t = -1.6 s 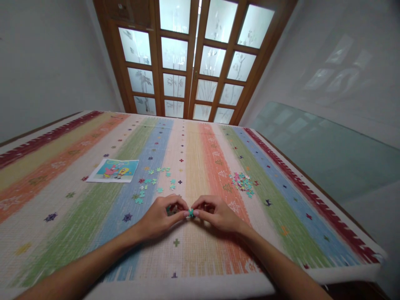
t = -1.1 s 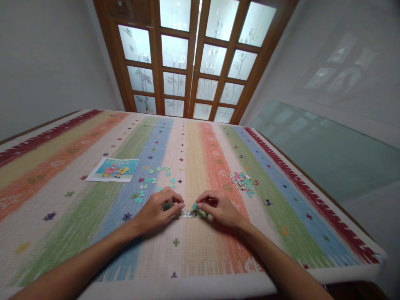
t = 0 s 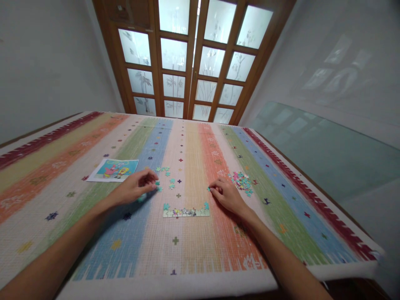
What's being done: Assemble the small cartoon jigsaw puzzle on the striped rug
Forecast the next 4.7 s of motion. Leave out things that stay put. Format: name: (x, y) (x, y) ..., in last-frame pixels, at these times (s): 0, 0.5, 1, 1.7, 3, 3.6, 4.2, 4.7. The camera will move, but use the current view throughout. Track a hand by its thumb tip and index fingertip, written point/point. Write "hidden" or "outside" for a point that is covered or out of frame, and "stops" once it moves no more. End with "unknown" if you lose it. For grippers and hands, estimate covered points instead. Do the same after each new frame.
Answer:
teal jigsaw piece: (209, 189) (209, 189) (210, 189) (206, 198) stops
teal jigsaw piece: (157, 182) (168, 199) stops
left hand: (157, 186)/(156, 184) (168, 199)/(167, 201) (168, 202)/(167, 202) (168, 202)/(167, 202) (166, 194)/(166, 196) (168, 183)/(171, 182) (158, 179)/(164, 177) (160, 179)/(169, 174)
right hand: (212, 189)/(209, 191) (212, 189)/(209, 191) (214, 187)/(211, 189) (208, 198)/(208, 198) (208, 201)/(207, 202) (209, 195)/(208, 197) stops

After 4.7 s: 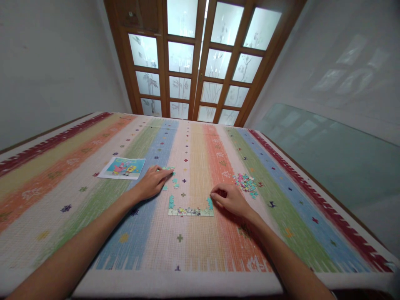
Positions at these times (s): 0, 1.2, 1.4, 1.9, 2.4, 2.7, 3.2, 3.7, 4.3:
teal jigsaw piece: (172, 174) (166, 179) (171, 188) (173, 193) stops
left hand: (166, 178)/(174, 173) (165, 180)/(166, 180) (169, 187)/(171, 188) (173, 191)/(172, 194) (171, 192)/(171, 194) (171, 193)/(170, 195) (172, 193)/(171, 196) (162, 181)/(163, 183) (142, 201)/(142, 199)

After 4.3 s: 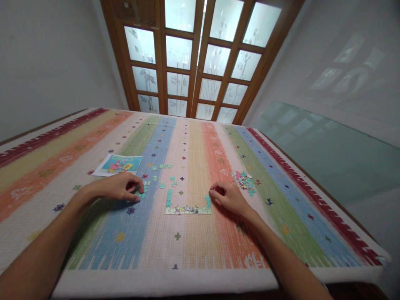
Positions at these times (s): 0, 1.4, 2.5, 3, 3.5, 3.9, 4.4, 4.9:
teal jigsaw piece: (138, 195) (204, 192) (207, 192) stops
left hand: (139, 199)/(138, 197) (163, 173)/(164, 175) (167, 200)/(169, 198) (167, 200)/(170, 196) unknown
right hand: (213, 193)/(211, 196) (203, 194)/(200, 191) (207, 191)/(205, 190) (209, 192)/(208, 192) (209, 193)/(208, 194) (212, 190)/(210, 192) stops

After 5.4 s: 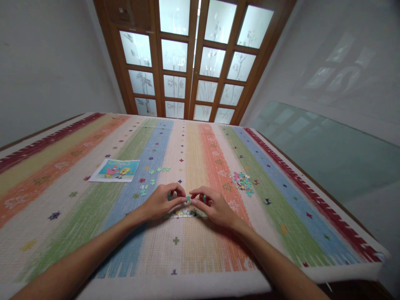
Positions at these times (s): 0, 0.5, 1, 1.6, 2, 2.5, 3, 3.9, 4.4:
teal jigsaw piece: (188, 199) (205, 189) stops
teal jigsaw piece: (164, 169) (164, 169) (164, 169) (164, 169) (164, 169) (164, 169) (164, 169) (163, 171) (166, 187)
left hand: (185, 200)/(184, 200) (184, 200)/(184, 202) (177, 194)/(178, 197) (142, 180)/(147, 179) (141, 195)/(139, 192) (140, 189)/(143, 187) (158, 181)/(161, 170) (159, 177)/(163, 174) (165, 182)/(165, 184)
right hand: (193, 202)/(189, 199) (206, 189)/(204, 189) (207, 190)/(203, 191) stops

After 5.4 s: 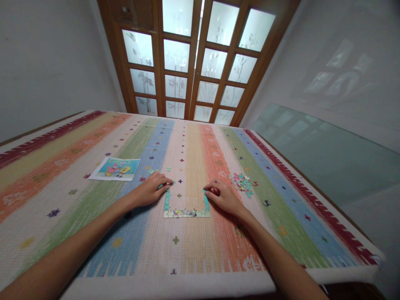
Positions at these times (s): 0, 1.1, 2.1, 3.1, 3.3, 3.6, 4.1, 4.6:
teal jigsaw piece: (172, 183) (173, 182) (173, 182) (171, 180) (168, 178) (162, 176) stops
left hand: (169, 186)/(173, 186) (168, 188)/(169, 188) (166, 217)/(170, 190) (171, 200)/(173, 186) (164, 187)/(165, 176) (154, 181)/(154, 168) (151, 174)/(154, 171) (144, 173)/(150, 173)
right hand: (207, 193)/(204, 193) (207, 194)/(203, 191) (209, 220)/(200, 186) (204, 212)/(200, 184) (204, 211)/(200, 184) (204, 210)/(199, 185) (204, 206)/(200, 187) (205, 204)/(201, 187)

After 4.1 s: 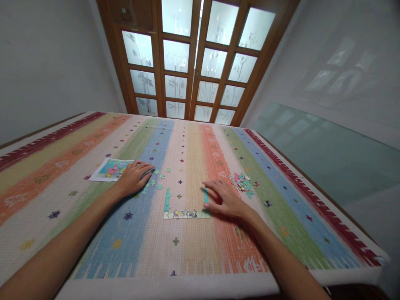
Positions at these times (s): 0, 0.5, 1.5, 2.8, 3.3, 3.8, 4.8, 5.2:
left hand: (151, 174)/(154, 171) (144, 174)/(150, 174) (145, 177)/(144, 176) (168, 197)/(175, 194) (169, 204)/(174, 187) (167, 217)/(176, 186) stops
right hand: (205, 207)/(200, 187) (205, 204)/(201, 188) (204, 204)/(200, 189) (204, 204)/(201, 190) (205, 210)/(201, 188) (207, 220)/(201, 187) stops

